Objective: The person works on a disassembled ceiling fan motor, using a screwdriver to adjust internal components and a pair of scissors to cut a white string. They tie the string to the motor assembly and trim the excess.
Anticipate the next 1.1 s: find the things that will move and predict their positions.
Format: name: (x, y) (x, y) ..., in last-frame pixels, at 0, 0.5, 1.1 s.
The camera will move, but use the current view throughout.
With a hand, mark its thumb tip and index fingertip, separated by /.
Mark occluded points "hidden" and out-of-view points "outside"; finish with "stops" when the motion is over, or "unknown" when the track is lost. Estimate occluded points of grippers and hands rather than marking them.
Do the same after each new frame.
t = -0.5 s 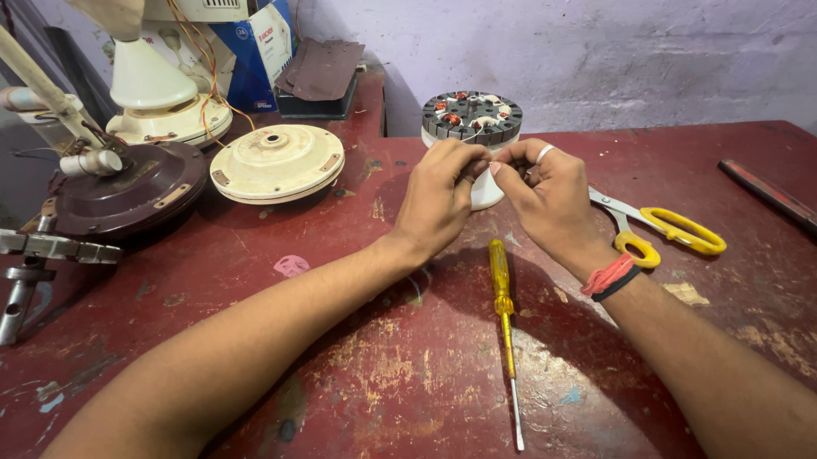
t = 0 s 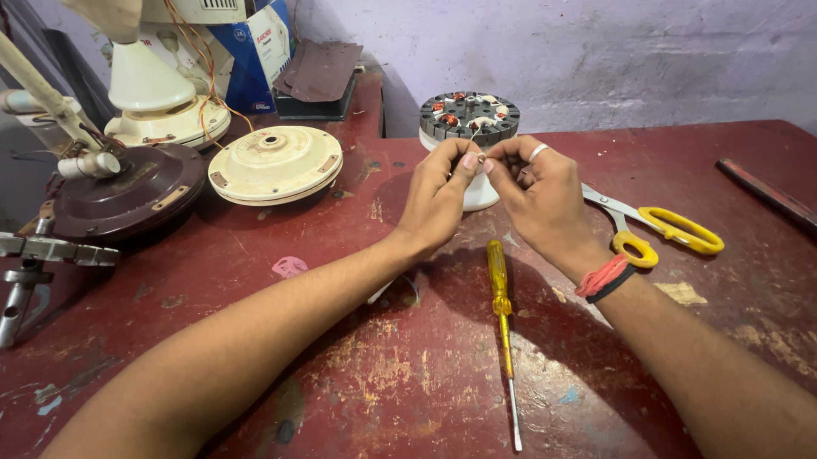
right hand: (486, 162)/(488, 162) (485, 165)/(489, 155) (517, 160)/(516, 167)

